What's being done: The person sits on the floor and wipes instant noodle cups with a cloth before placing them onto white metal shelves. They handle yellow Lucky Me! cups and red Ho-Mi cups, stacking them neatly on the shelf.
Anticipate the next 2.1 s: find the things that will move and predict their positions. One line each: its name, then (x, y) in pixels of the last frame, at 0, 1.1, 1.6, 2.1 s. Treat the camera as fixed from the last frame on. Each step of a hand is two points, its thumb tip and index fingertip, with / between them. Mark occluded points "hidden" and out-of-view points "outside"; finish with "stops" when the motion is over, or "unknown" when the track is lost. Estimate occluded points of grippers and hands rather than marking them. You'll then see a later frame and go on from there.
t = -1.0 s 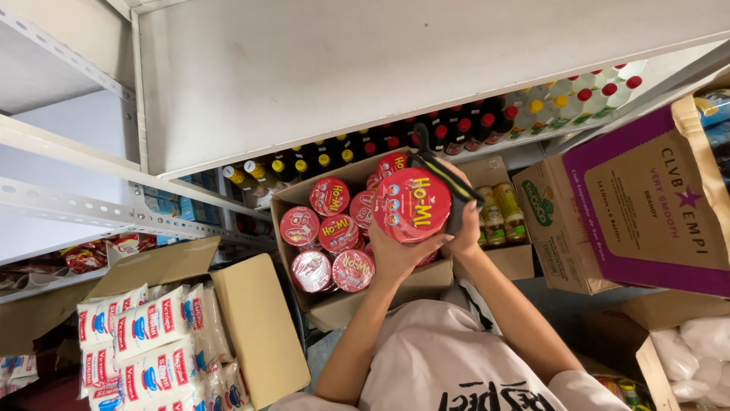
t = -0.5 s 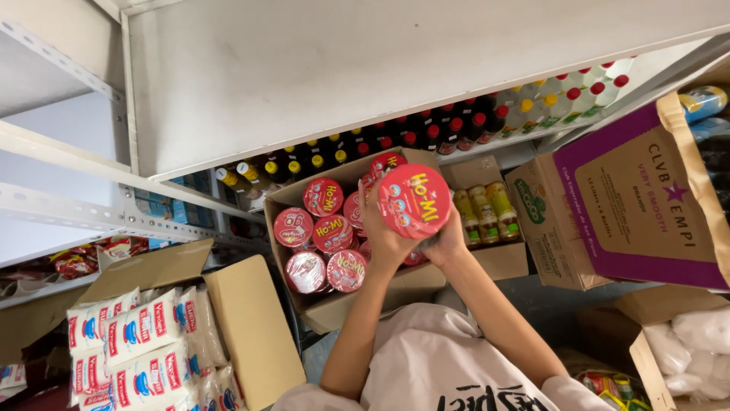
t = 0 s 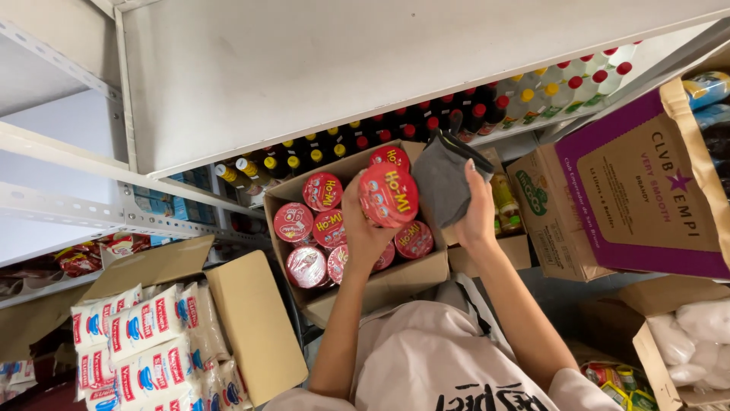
red Ho-Mi noodle cup: (388, 196) (365, 204) (362, 197) (421, 171)
dark gray cloth: (446, 178) (410, 187) (407, 165) hidden
left hand: (411, 214)/(361, 175) (389, 218)/(342, 188) (391, 217)/(337, 185) (415, 205)/(392, 166)
right hand: (469, 166)/(447, 162) (423, 208)/(405, 187) (388, 225)/(379, 171) (433, 193)/(442, 136)

